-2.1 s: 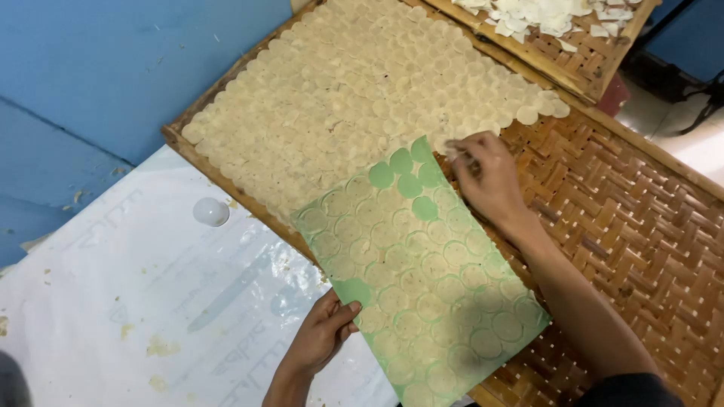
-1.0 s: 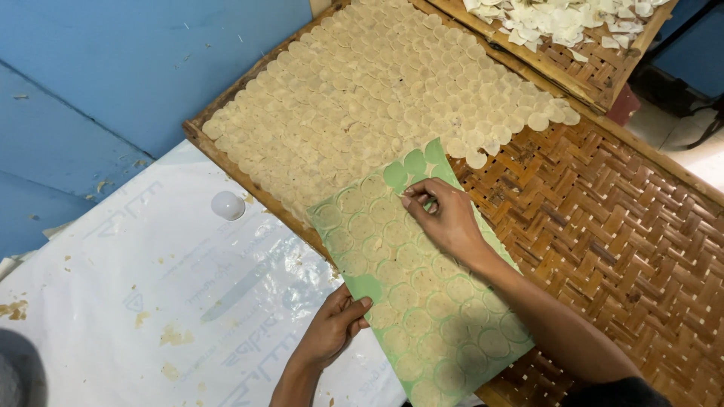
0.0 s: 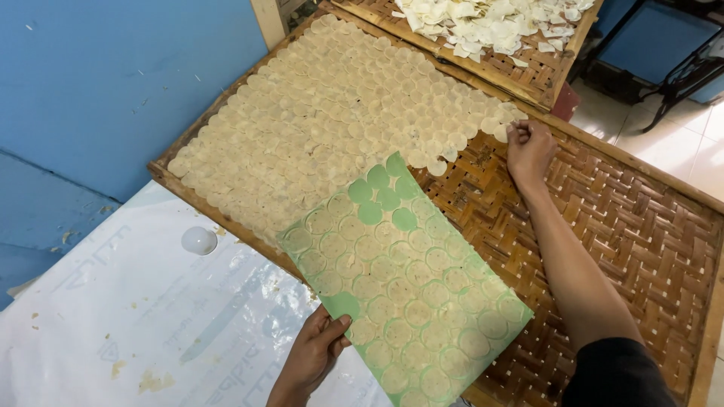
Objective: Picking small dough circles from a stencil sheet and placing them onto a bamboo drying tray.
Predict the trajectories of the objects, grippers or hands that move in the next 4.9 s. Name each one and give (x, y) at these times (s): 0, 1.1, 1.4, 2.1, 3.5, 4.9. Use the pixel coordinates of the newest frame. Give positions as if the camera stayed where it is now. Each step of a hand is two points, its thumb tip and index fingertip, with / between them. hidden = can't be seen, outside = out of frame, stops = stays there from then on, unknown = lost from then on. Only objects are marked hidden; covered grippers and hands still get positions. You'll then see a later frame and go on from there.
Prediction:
dough circle: (502, 132) (488, 127) (488, 127) (488, 127) (488, 127) hidden
dough circle: (385, 232) (385, 232) (385, 232) (385, 232) (387, 234) (482, 138)
right hand: (510, 127)/(512, 125) (433, 197)/(427, 184) (430, 214)/(428, 200) (428, 209)/(428, 194) (393, 240)/(396, 229) (490, 133)/(492, 130)

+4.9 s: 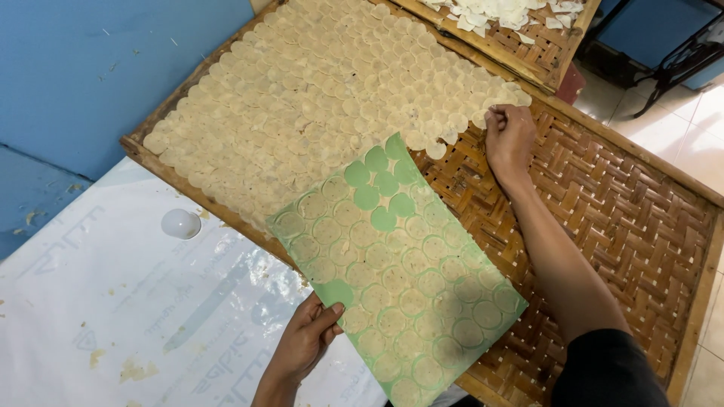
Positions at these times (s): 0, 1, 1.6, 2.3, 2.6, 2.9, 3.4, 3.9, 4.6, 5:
dough circle: (346, 211) (340, 219) (342, 219) (396, 187) (459, 141) (464, 125) stops
dough circle: (362, 234) (362, 234) (362, 234) (362, 234) (362, 234) (362, 234) (362, 234) (362, 233) (371, 225) (453, 156)
right hand: (489, 114)/(492, 110) (347, 213)/(354, 206) (347, 218)/(357, 208) (408, 188)/(406, 182) (466, 137)/(470, 134) (472, 121)/(474, 118) (385, 214)/(384, 207) (367, 233)/(371, 230) (379, 224)/(379, 216) (460, 151)/(464, 148)

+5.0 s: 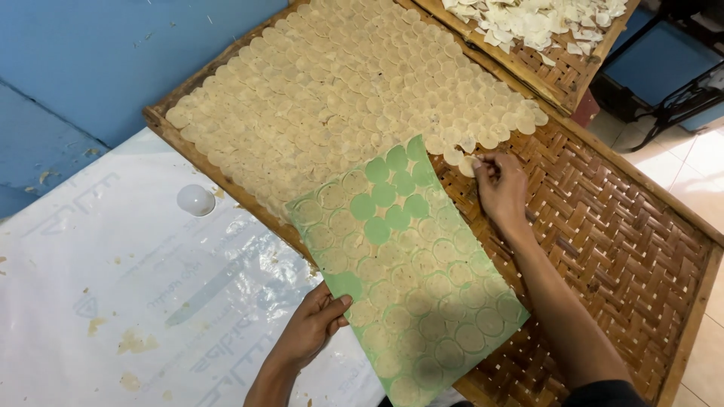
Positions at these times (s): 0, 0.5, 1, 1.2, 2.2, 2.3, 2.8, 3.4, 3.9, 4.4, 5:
dough circle: (468, 166) (474, 150) stops
dough circle: (355, 244) (355, 244) (355, 244) (353, 246) (426, 195) (445, 184) (457, 154) stops
right hand: (476, 162)/(479, 160) (482, 147)/(488, 139) (371, 243)/(370, 229) (359, 251)/(360, 240) (437, 196)/(443, 190) (454, 181)/(459, 177) (461, 148)/(465, 144) (469, 173)/(474, 167) (477, 179)/(475, 164) (406, 194)/(406, 188) (363, 195)/(363, 178)

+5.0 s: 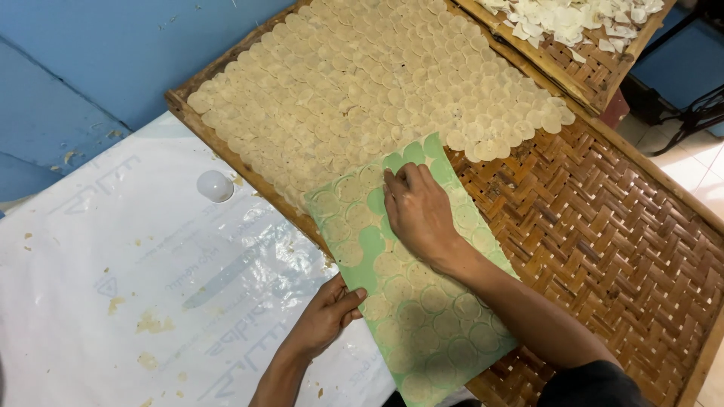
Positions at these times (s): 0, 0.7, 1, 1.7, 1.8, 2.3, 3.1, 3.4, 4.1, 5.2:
dough circle: (371, 177) (371, 177) (374, 178) (411, 176) (435, 183) (513, 157) stops
dough circle: (358, 215) (358, 215) (358, 215) (358, 215) (358, 215) (358, 215) (358, 215) (358, 215) (362, 216) (527, 148)
left hand: (364, 292)/(374, 277) (365, 290)/(376, 274) (365, 291)/(375, 279) (367, 291)/(377, 279) (367, 291)/(378, 274) (364, 293)/(374, 274) (363, 292)/(361, 294) (365, 292)/(376, 272) stops
right hand: (385, 189)/(385, 171) (407, 181)/(400, 160) (382, 180)/(384, 174) (421, 177)/(423, 169) (446, 186)/(448, 179) (523, 154)/(526, 153) (528, 147)/(524, 152) (444, 197)/(440, 192) (368, 218)/(373, 217) (537, 145)/(539, 144)

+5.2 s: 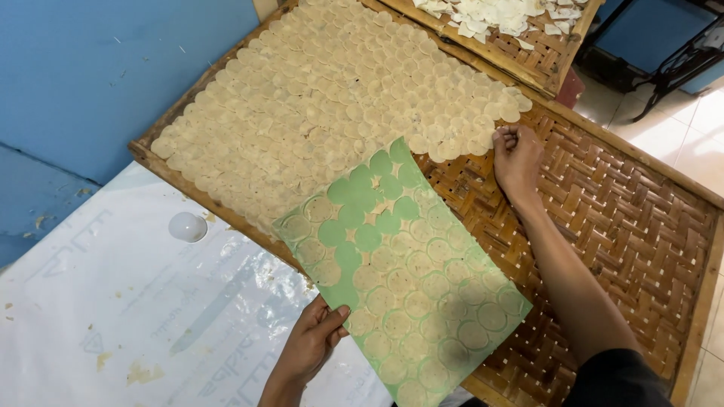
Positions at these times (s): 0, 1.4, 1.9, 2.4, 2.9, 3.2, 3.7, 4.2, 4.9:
dough circle: (319, 209) (319, 209) (319, 209) (319, 209) (313, 210) (312, 208) (313, 211) (415, 192) (488, 130)
right hand: (497, 135)/(498, 133) (338, 219)/(333, 193) (340, 213)/(346, 210) (330, 218)/(321, 195) (314, 209)/(315, 201) (315, 209)/(321, 204) (315, 216)/(316, 210) (421, 188)/(423, 181) (501, 118)/(503, 118)

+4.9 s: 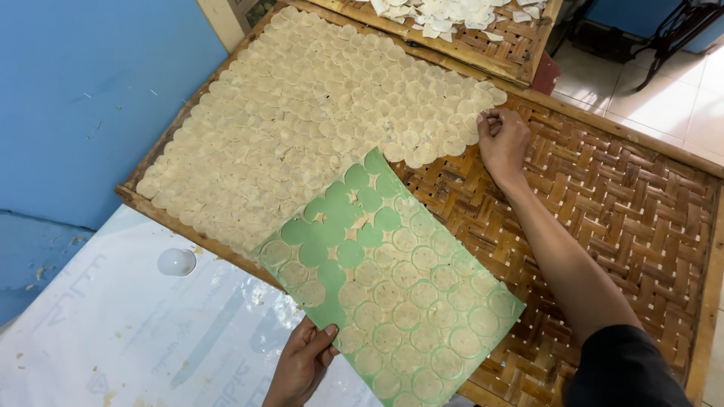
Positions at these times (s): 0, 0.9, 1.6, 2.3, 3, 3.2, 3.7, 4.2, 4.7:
dough circle: (275, 251) (275, 251) (281, 252) (320, 240) (488, 130) (508, 111) (516, 106) stops
right hand: (481, 117)/(484, 117) (406, 169)/(401, 167) (285, 251)/(292, 247) (336, 237)/(333, 234) (497, 127)/(501, 125) (521, 111)/(520, 111) (533, 104)/(530, 106) (527, 110)/(529, 101) (524, 105)/(532, 105)

